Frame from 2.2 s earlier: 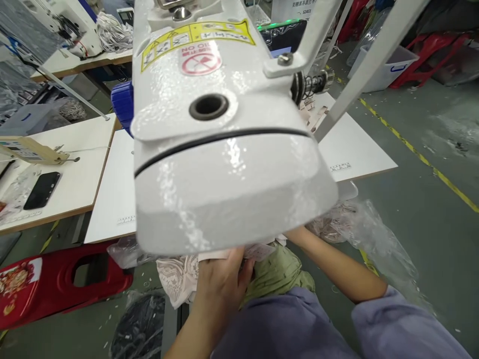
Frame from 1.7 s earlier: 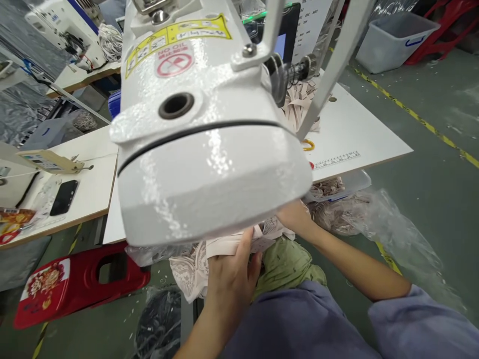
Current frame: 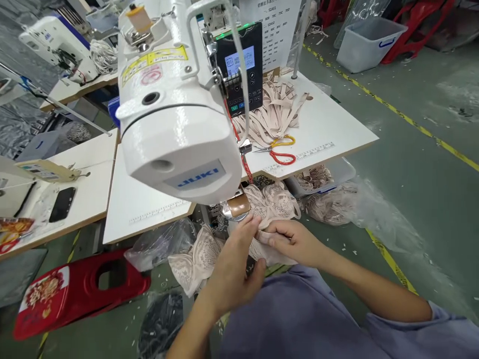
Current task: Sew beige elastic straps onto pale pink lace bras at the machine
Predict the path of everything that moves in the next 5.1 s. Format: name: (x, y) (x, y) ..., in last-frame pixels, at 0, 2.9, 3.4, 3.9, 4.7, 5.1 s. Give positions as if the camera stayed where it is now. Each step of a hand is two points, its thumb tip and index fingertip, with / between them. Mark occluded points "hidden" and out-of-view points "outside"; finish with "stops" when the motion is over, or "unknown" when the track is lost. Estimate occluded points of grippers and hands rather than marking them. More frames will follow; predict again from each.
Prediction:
bundle of pale pink bras with straps: hidden (158, 291) (50, 184) (129, 195) (126, 190) (126, 190)
pale pink lace bra: hidden hidden hidden hidden (236, 281) (296, 253)
left hand: (256, 256)/(261, 223) (129, 357)/(153, 289) (47, 245)/(65, 228) unknown

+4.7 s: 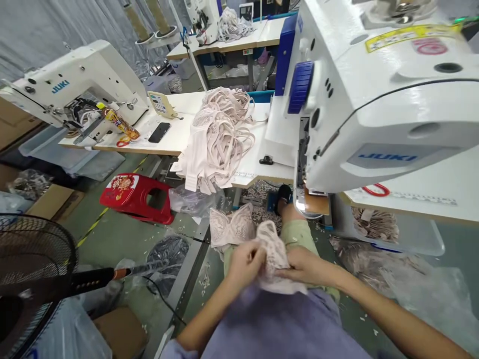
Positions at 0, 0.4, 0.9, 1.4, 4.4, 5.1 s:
pale pink lace bra: (275, 261) (356, 281) (340, 260) (337, 237) (321, 226) (323, 221)
left hand: (271, 252)/(266, 259) (322, 226)/(314, 234) (336, 235)/(326, 232) (360, 238)/(353, 242) (311, 209)/(317, 208) (311, 208)/(318, 206)
right hand: (273, 271)/(288, 276) (371, 241)/(362, 244) (352, 142)/(357, 144) (365, 208)/(349, 197) unknown

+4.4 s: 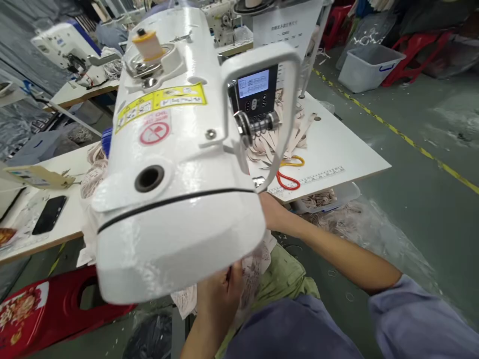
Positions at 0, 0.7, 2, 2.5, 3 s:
left hand: (238, 256)/(245, 246) (236, 257)/(244, 246) (230, 254)/(235, 249) (229, 255)/(234, 246) (223, 251)/(228, 246)

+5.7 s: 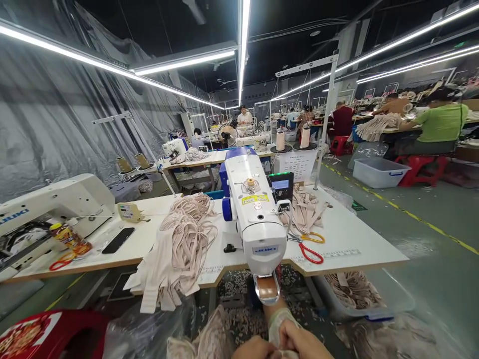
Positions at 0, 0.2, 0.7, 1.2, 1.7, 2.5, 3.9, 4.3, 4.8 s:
pale pink lace bra: (283, 354) outside outside outside outside (280, 349) (285, 324) (281, 330) (275, 303)
beige elastic strap: hidden hidden outside outside outside (277, 331) (284, 322) (286, 309) hidden
right hand: outside/(284, 350) outside outside outside outside (279, 335)/(286, 355) (285, 326)/(283, 336) (278, 305)/(278, 314) (273, 284)/(281, 292)

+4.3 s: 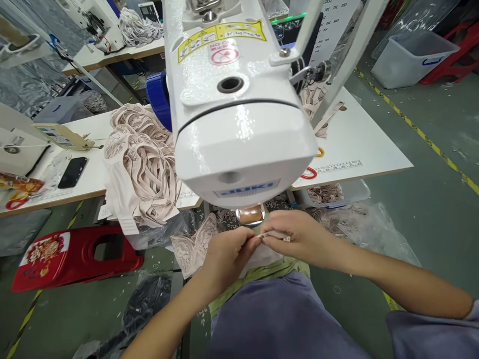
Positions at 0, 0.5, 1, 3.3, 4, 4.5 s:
pale pink lace bra: (263, 255) (258, 230) (253, 230) hidden (270, 241) (234, 261)
beige elastic strap: (271, 235) hidden hidden hidden (261, 226) (222, 233)
left hand: (254, 235)/(251, 247) (236, 225)/(247, 218) (224, 222)/(246, 218) (242, 219)/(247, 213) (251, 246)/(255, 253) (213, 247)/(216, 250)
right hand: (262, 234)/(261, 240) (257, 212)/(267, 219) (260, 217)/(251, 214) (261, 200)/(244, 192) (263, 252)/(266, 259) (223, 235)/(225, 238)

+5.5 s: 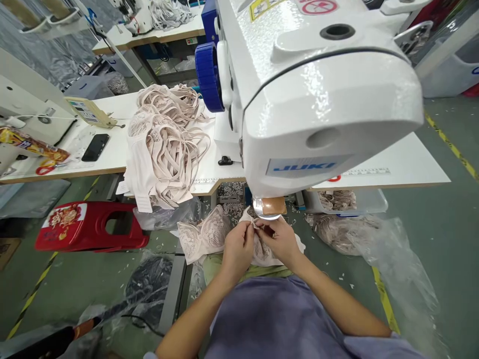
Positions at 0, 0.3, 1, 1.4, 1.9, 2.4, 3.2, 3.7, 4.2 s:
pale pink lace bra: (266, 247) (274, 244) (281, 249) (274, 249) (269, 249) (267, 246) (263, 258) (275, 253) (288, 247)
red and yellow handled scissors: (335, 178) (335, 178) (336, 173) (324, 248) (281, 248) (282, 253) hidden hidden hidden
left hand: (251, 226)/(257, 234) (258, 224)/(256, 236) (261, 233)/(264, 245) (253, 221)/(256, 229) (256, 232)/(260, 242) (254, 225)/(255, 238) (236, 226)/(240, 225) unknown
right hand: (258, 226)/(254, 226) (262, 232)/(255, 235) (330, 167)/(325, 163) (332, 248)/(324, 234) (289, 252)/(277, 238) (287, 262)/(277, 242) unknown

